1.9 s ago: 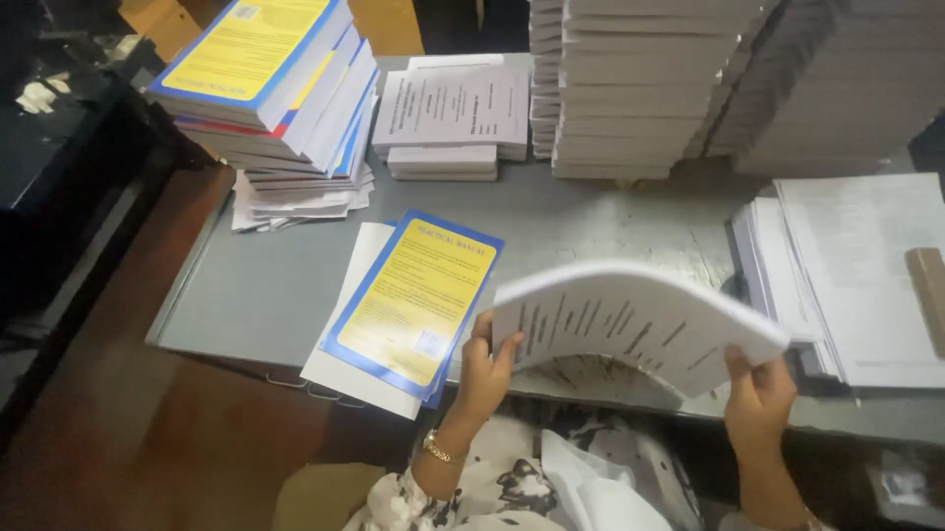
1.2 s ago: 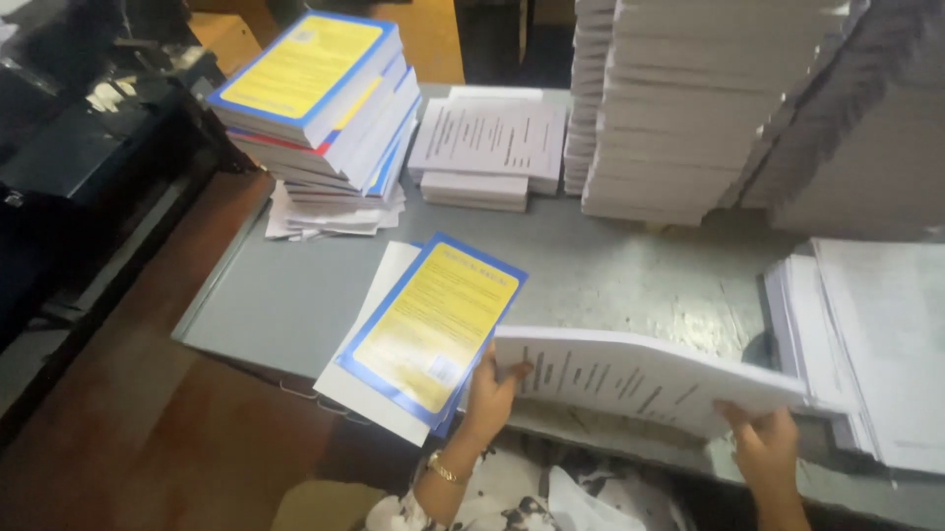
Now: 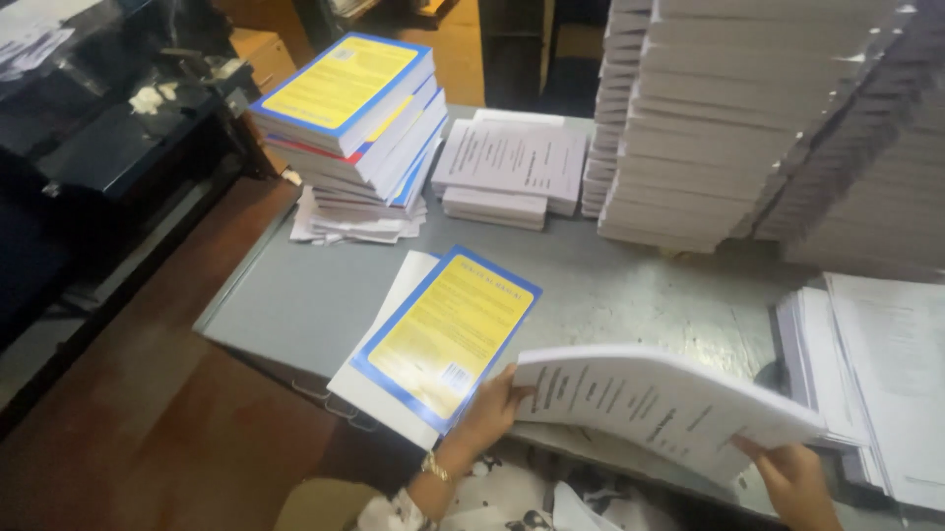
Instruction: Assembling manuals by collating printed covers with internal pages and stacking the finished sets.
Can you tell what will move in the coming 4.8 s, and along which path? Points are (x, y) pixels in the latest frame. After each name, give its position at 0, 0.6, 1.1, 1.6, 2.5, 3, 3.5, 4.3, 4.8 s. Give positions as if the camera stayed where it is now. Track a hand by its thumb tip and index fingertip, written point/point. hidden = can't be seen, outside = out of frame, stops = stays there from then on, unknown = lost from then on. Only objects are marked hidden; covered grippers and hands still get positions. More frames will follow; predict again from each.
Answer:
white printed page block: (657, 410) (509, 364) (516, 138) (509, 145) stops
yellow back cover with blue border: (343, 83) (343, 83) (343, 83) (343, 83) (343, 83) (337, 74) (337, 71) (353, 75) (465, 312)
left hand: (529, 390)/(532, 381) (383, 297)/(411, 290) (418, 301)/(428, 304) (411, 295)/(422, 301) (414, 295)/(419, 302) (412, 302)/(421, 306) (406, 300)/(416, 303) (407, 300)/(418, 304) (423, 305)/(448, 291)
right hand: (744, 449)/(743, 429) (585, 424)/(573, 409) (511, 188)/(523, 188) (502, 180)/(515, 183) (406, 157)/(440, 131) (339, 135)/(340, 120) (341, 138)/(340, 132) (390, 127)/(362, 113) (519, 353)/(491, 328)

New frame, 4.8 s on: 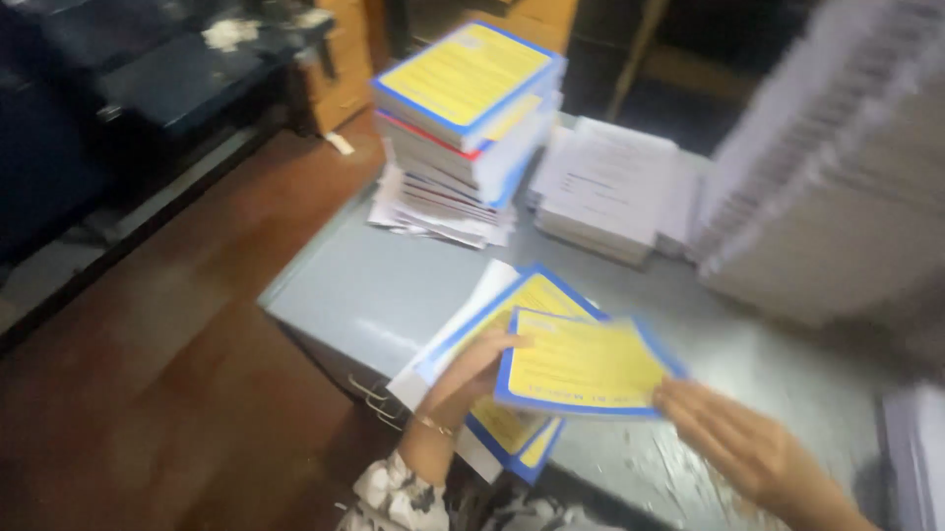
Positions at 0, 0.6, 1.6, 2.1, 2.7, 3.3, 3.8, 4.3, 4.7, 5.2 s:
yellow back cover with blue border: (588, 364) (741, 457) (745, 460) (748, 457) (686, 402) (588, 349) (531, 311) (553, 270) (589, 241) (554, 173)
left hand: (533, 344)/(551, 329) (696, 431)/(696, 418) outside/(702, 526) outside/(699, 523) (638, 477)/(620, 465) (556, 395)/(509, 375) (455, 330)/(434, 313) (472, 289)/(448, 274) (507, 220)/(495, 198) (470, 179)/(461, 156)
right hand: (693, 444)/(664, 408) outside outside outside (704, 464)/(715, 433) (709, 470)/(721, 438) (704, 469)/(718, 444) (699, 467)/(715, 435) (705, 468)/(717, 436) (709, 472)/(724, 435)

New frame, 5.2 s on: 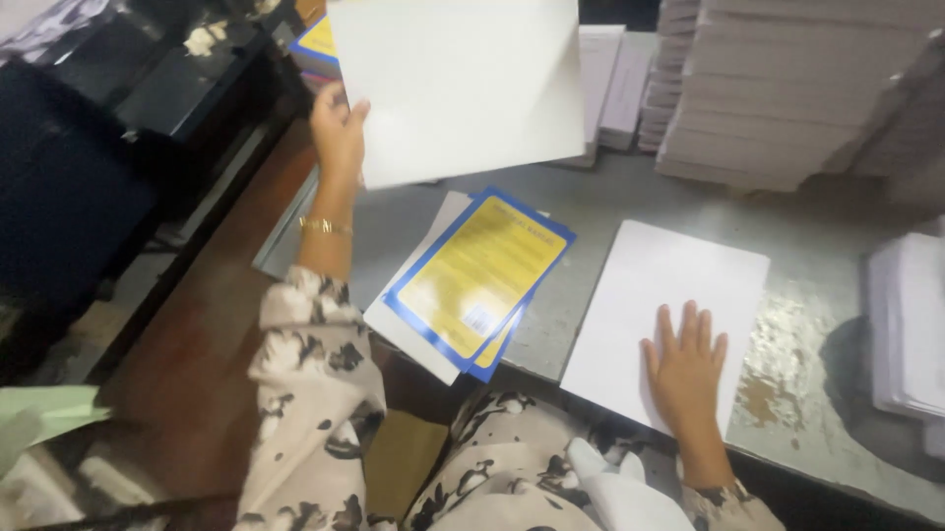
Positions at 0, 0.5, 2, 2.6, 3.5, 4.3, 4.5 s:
white printed page block: (667, 327) (667, 327) (667, 327) (665, 331) (685, 319) (677, 338) (667, 326)
yellow back cover with blue border: (461, 81) (435, 277) (433, 250) (438, 290) (447, 295) stops
left hand: (367, 105)/(351, 85) (380, 318)/(368, 311) (365, 294)/(353, 281) (453, 204)/(491, 191) (595, 348)/(580, 306) (610, 422)/(593, 394) (687, 424)/(683, 406)
right hand: (648, 341)/(665, 305) (648, 342)/(664, 309) (649, 344)/(665, 310) (597, 426)/(604, 366) (814, 400)/(828, 378) (767, 271)/(760, 231) (682, 228)/(655, 210)

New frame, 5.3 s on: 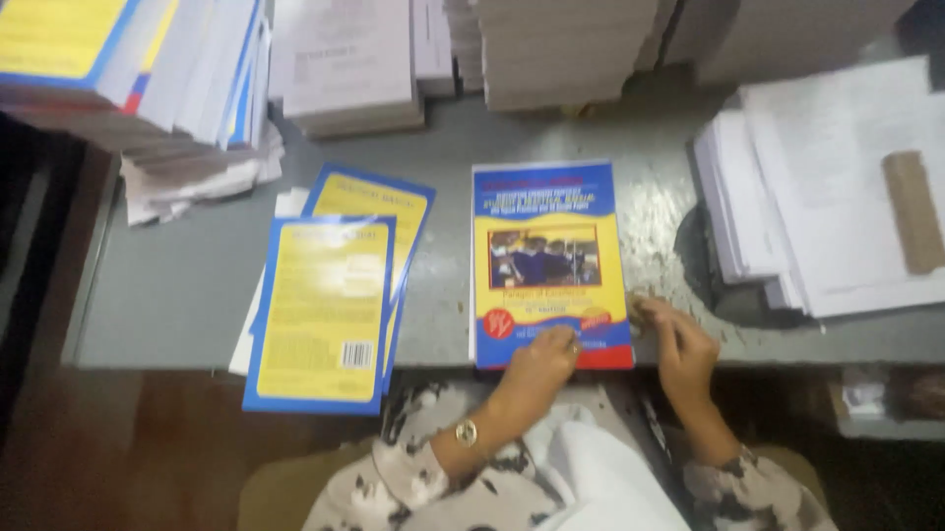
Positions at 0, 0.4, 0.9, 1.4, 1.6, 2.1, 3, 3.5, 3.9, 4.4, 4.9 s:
white printed page block: (549, 265) (549, 265) (549, 265) (549, 265) (549, 265) (549, 265) (552, 270) (556, 283) (571, 321) (601, 361) (597, 321)
blue, yellow and red front cover with photo: (551, 265) (549, 262) (501, 248) (408, 269) (412, 266) (307, 299) (317, 302) stops
left hand: (563, 374)/(577, 352) (566, 353)/(567, 347) (477, 331)/(474, 333) (350, 313)/(280, 305) (336, 323)/(328, 314) (276, 383)/(262, 384) (406, 385)/(389, 349) (472, 380)/(501, 393) (546, 391)/(551, 380) (412, 373)/(486, 367) (455, 352)/(451, 327)
right hand: (656, 309)/(643, 307) (698, 338)/(651, 307) (562, 234)/(563, 204) (501, 234)/(511, 201) (501, 233)/(511, 199) (498, 234)/(510, 199) (533, 363)/(511, 331) (545, 391)/(520, 363) (691, 393)/(741, 369) (670, 413)/(666, 383) (673, 346)/(687, 318)

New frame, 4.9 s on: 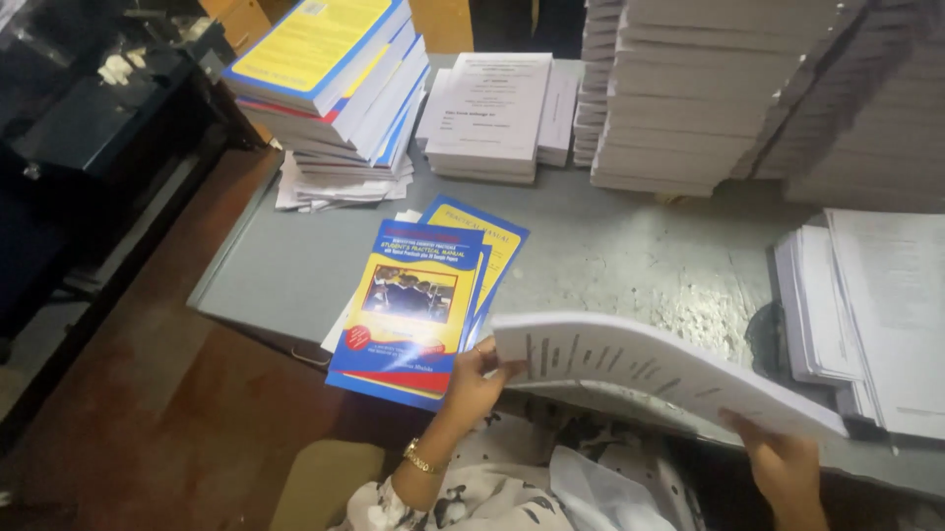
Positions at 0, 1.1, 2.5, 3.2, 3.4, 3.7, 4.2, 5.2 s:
white printed page block: (657, 372) (662, 377) (492, 222) (514, 88) (509, 92) (517, 98) (504, 95) (504, 95)
left hand: (524, 364)/(525, 343) (534, 355)/(532, 345) (386, 269)/(405, 256) (402, 255)/(417, 254) (399, 252)/(415, 253) (393, 250)/(412, 251) (386, 254)/(400, 252) (382, 254)/(394, 251)
right hand: (725, 417)/(742, 396) (709, 391)/(724, 382) (511, 266)/(533, 235) (522, 117)/(537, 118) (519, 115)/(537, 119) (545, 99)/(534, 99) (324, 103)/(332, 98) (316, 108)/(323, 96)

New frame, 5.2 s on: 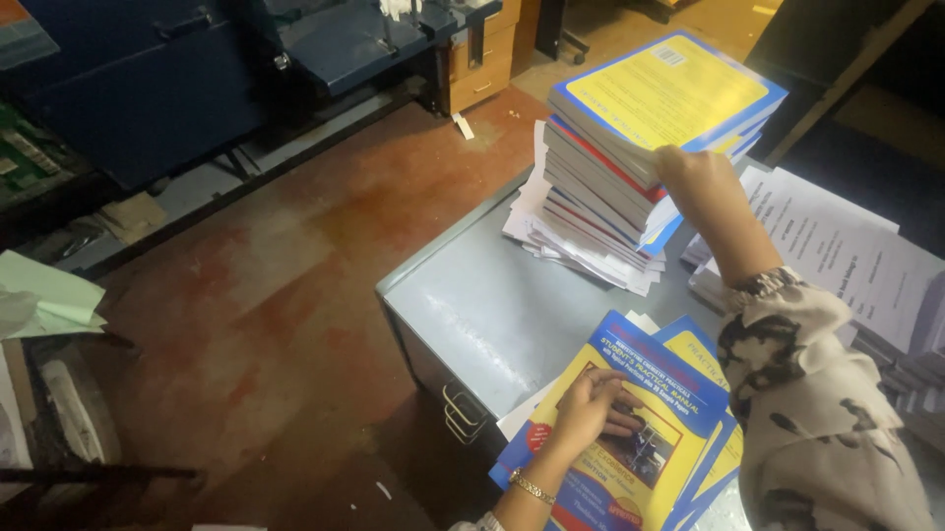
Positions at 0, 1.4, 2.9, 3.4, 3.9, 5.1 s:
manual page block with yellow back cover: (667, 96) outside outside stops
blue, yellow and red front cover with photo: hidden hidden outside outside outside (612, 443)
left hand: (621, 379)/(629, 378) (725, 498)/(741, 488) outside outside outside (543, 491)/(515, 474)
right hand: (642, 185)/(657, 177) outside outside outside outside outside

